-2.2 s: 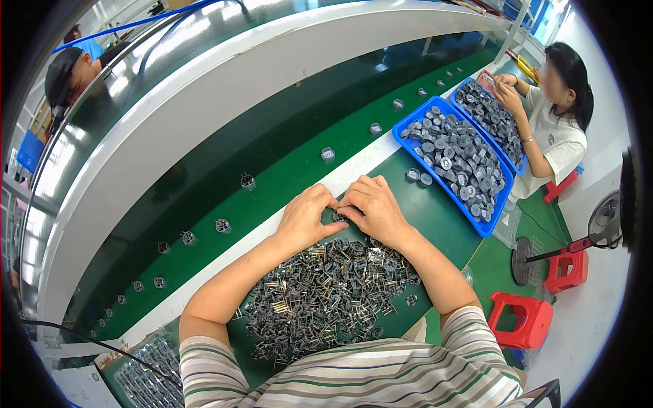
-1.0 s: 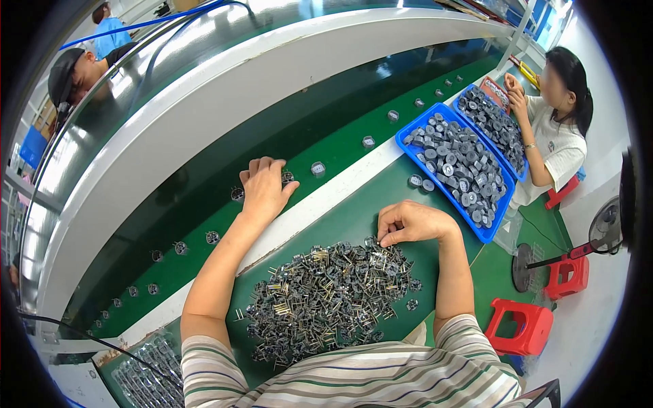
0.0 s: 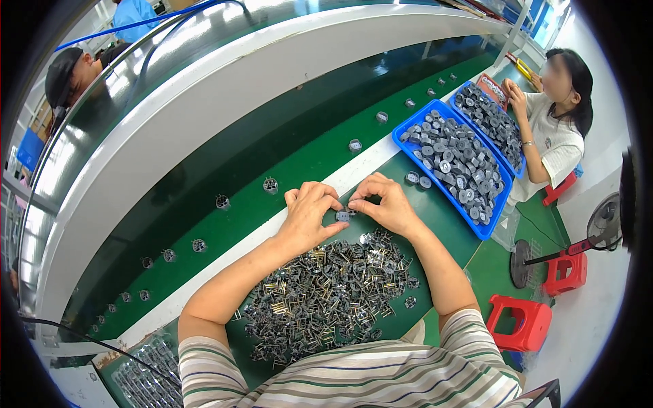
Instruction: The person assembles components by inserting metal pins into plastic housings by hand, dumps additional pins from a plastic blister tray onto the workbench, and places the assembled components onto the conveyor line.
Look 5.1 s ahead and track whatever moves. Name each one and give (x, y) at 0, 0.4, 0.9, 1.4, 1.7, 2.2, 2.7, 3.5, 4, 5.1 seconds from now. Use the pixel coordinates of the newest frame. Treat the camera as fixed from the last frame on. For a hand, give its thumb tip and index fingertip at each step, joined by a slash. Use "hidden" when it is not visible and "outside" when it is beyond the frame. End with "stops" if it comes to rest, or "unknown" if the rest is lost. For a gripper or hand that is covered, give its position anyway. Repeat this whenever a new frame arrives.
gray round plastic housing: (343, 216) (340, 216) (290, 177) (278, 188) stops
gray round plastic housing: (411, 178) (411, 178) (386, 186) (357, 196) (334, 207) (336, 211) (340, 216) (337, 218) (336, 221) (260, 194)
gray round plastic housing: (424, 183) (424, 183) (424, 183) (424, 183) (343, 196) (336, 205) (326, 217) (326, 219) (319, 237) (319, 237)
metal pin insert: (352, 210) (340, 215) (290, 176) (278, 187) (278, 187) (278, 187) (278, 187) (278, 187) (278, 187) hidden
metal pin insert: hidden hidden hidden hidden hidden (372, 227) (366, 211) (338, 217) (335, 220) (260, 193)
left hand: (343, 227)/(339, 204) (344, 229)/(337, 213) (296, 187)/(289, 169) (344, 224)/(358, 198) (338, 224)/(337, 206) (335, 224)/(352, 209) (344, 230)/(340, 206) (345, 231)/(335, 212) (346, 231)/(338, 215) (338, 223)/(335, 202)
right hand: (351, 209)/(354, 204) (345, 215)/(348, 209) (408, 187)/(401, 175) (372, 235)/(374, 228) (370, 214)/(372, 211) (372, 225)/(375, 221) (369, 206)/(377, 205) (347, 214)/(353, 209) (351, 216)/(355, 209) (359, 203)/(361, 195)

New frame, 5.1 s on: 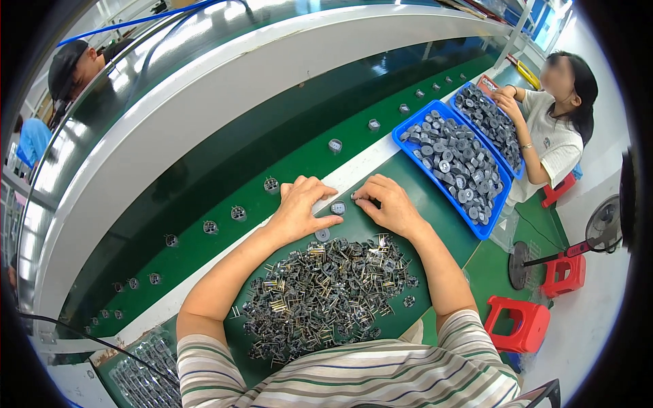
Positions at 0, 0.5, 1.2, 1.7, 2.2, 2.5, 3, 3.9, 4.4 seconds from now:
gray round plastic housing: (322, 235) (322, 235) (322, 235) (322, 235) (326, 234) (329, 232) (333, 235) (343, 213) (338, 216)
gray round plastic housing: (338, 208) (338, 211) (335, 211) (293, 177) (279, 182) stops
metal pin insert: (354, 196) (355, 210) (335, 210) (292, 176) (279, 181) stops
metal pin insert: hidden hidden hidden hidden (356, 207) (355, 208) hidden hidden (337, 205)
left hand: (337, 221)/(335, 200) (339, 222)/(335, 208) (340, 223)/(336, 207) (298, 185)/(291, 175) (311, 235)/(331, 225) (320, 236)/(338, 229) (324, 240)/(333, 221) (337, 244)/(327, 230) (338, 228)/(335, 207)
right hand: (359, 201)/(361, 194) (358, 205)/(357, 199) (342, 208)/(349, 204) (340, 240)/(339, 234) (363, 206)/(362, 200) (358, 215)/(356, 206) (345, 232)/(347, 222) (347, 225)/(348, 213) (349, 208)/(350, 202)

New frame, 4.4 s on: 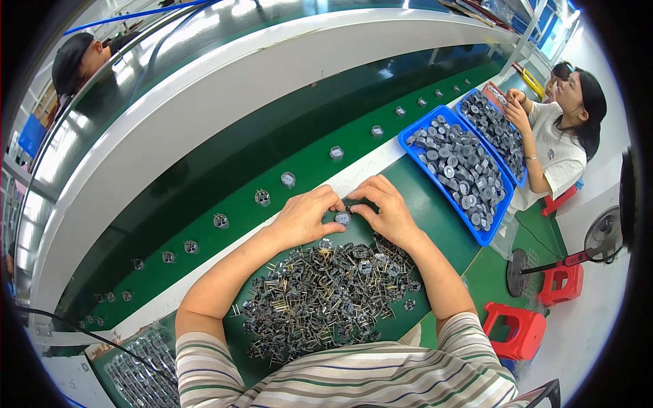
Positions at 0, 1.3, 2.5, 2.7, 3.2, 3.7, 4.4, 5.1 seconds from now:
gray round plastic housing: (343, 217) (325, 192) (274, 187) stops
gray round plastic housing: (288, 180) (288, 180) (328, 215) (333, 215) (336, 215) (333, 214) (289, 198) (237, 180)
gray round plastic housing: (336, 153) (336, 153) (336, 153) (336, 153) (336, 153) (336, 153) (336, 153) (340, 218)
metal pin insert: (348, 207) (324, 191) (274, 186) (274, 186) (274, 186) (274, 186) hidden hidden
metal pin insert: hidden hidden (365, 207) (360, 210) (337, 216) (333, 213) (284, 196) (237, 179)
metal pin insert: hidden hidden (367, 224) (367, 224) hidden hidden (360, 208) (357, 209)
left hand: (342, 230)/(339, 208) (326, 205)/(324, 192) (338, 225)/(336, 206) (338, 230)/(337, 209) (343, 229)/(333, 209) (342, 225)/(332, 208) (278, 178)/(265, 164) (340, 229)/(336, 213)
right hand: (353, 210)/(354, 203) (376, 227)/(376, 219) (363, 208)/(362, 201) (362, 206)/(363, 200) (344, 212)/(348, 208) (346, 215)/(347, 206) (363, 214)/(365, 210) (366, 207)/(362, 198)

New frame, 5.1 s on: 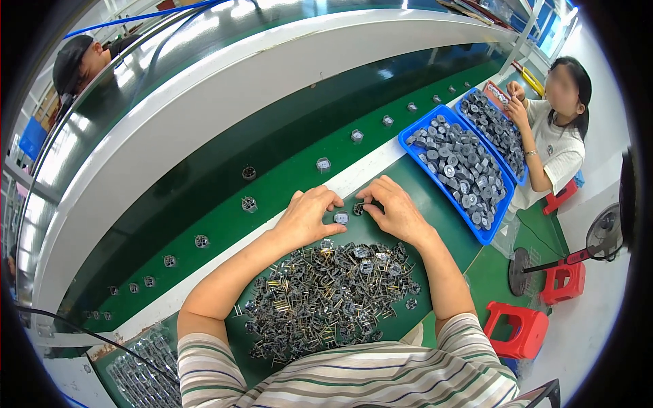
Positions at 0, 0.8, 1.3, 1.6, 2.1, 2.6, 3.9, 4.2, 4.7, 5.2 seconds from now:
gray round plastic housing: (341, 217) (340, 219) (319, 193) (273, 177) (248, 197) (219, 223) stops
gray round plastic housing: (323, 164) (323, 164) (323, 164) (323, 164) (319, 186) (343, 218) (289, 176) (285, 180) (276, 187) (265, 197)
gray round plastic housing: (357, 136) (357, 136) (357, 136) (357, 136) (357, 136) (357, 136) (357, 136) (357, 136) (327, 192) (340, 211)
metal pin insert: (358, 209) (343, 218) (324, 190) (275, 175) (269, 180) (263, 184) hidden hidden hidden hidden
metal pin insert: hidden hidden hidden (321, 244) (365, 214) (353, 215) (290, 175) (284, 177) (275, 181) (264, 185)
left hand: (342, 229)/(337, 213) (344, 229)/(335, 212) (325, 202)/(319, 187) (279, 185)/(272, 172) (319, 197)/(317, 184) (343, 229)/(340, 213) (296, 184)/(291, 174) (304, 183)/(313, 161) (328, 199)/(326, 185) (345, 224)/(340, 203)
right hand: (367, 207)/(363, 197) (348, 214)/(347, 208) (340, 236)/(343, 229) (335, 245)/(333, 243) (373, 212)/(373, 209) (358, 209)/(360, 206) (352, 249)/(351, 241) (358, 218)/(368, 219) (360, 218)/(362, 214) (347, 208)/(351, 204)

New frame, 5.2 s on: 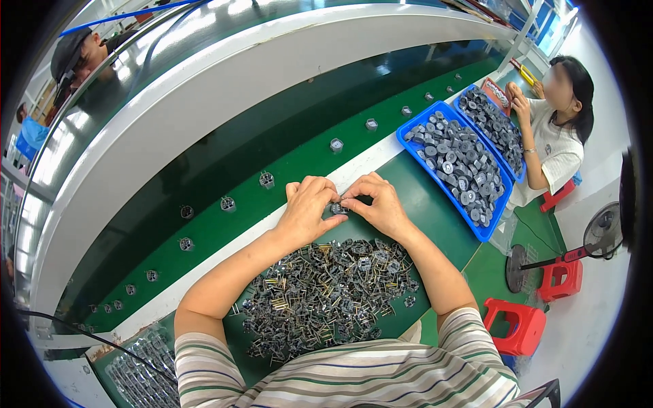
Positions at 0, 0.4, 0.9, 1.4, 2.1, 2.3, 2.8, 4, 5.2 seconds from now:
gray round plastic housing: (338, 208) (335, 210) (334, 213) (285, 178) (274, 209) (269, 223) stops
gray round plastic housing: (336, 146) (336, 146) (336, 146) (336, 146) (349, 171) (379, 197) (374, 201) (363, 201) hidden
metal pin insert: (340, 207) (337, 209) (335, 211) (288, 173) (285, 182) (284, 186) (284, 186) (284, 186) hidden
metal pin insert: hidden hidden hidden hidden hidden (358, 204) (374, 194) (347, 201) hidden
left hand: (342, 221)/(337, 200) (344, 225)/(335, 203) (344, 224)/(336, 206) (293, 186)/(285, 168) (319, 176)/(322, 166) (338, 199)/(342, 173) (340, 210)/(340, 192) (344, 212)/(339, 194) (310, 174)/(312, 159)
right hand: (344, 205)/(348, 201) (342, 207)/(347, 203) (345, 207)/(348, 202) (425, 297)/(409, 240) (378, 236)/(358, 205) (361, 206)/(352, 198) (375, 200)/(368, 190) (348, 196)/(349, 191) (373, 204)/(374, 200)

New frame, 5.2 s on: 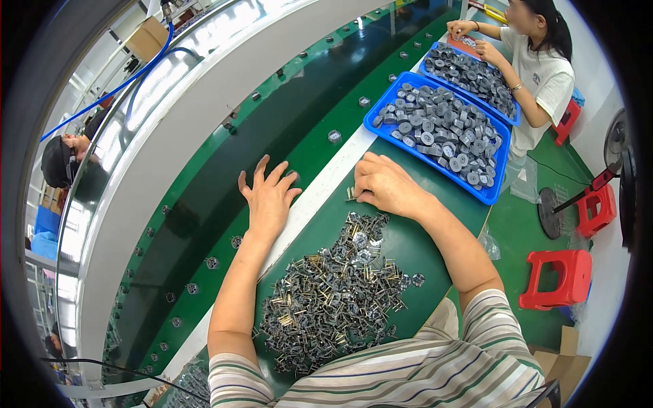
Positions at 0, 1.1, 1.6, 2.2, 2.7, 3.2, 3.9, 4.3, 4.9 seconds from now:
gray round plastic housing: hidden (332, 208) (328, 208) (280, 186) (268, 197) (254, 210) stops
gray round plastic housing: (335, 137) (335, 137) (335, 137) (335, 137) (335, 137) (306, 171) (300, 193) (335, 191) (334, 193)
metal pin insert: (351, 194) (357, 197) (330, 208) (281, 185) hidden hidden (254, 209) stops
metal pin insert: hidden hidden hidden hidden (347, 186) (341, 189) (356, 188) (375, 185) (338, 221)
left hand: (297, 190)/(294, 175) (338, 217)/(328, 205) (341, 218)/(330, 205) (289, 192)/(277, 180) (289, 190)/(307, 162) (309, 183)/(301, 171) (327, 196)/(316, 184) (347, 200)/(343, 186) (344, 201)/(337, 185)
right hand: (362, 201)/(362, 196) (358, 195)/(362, 189) (339, 204)/(339, 199) (387, 227)/(386, 214) (357, 197)/(361, 193) (353, 193)/(345, 189) (355, 184)/(359, 182) (376, 180)/(367, 178) (377, 207)/(368, 206)

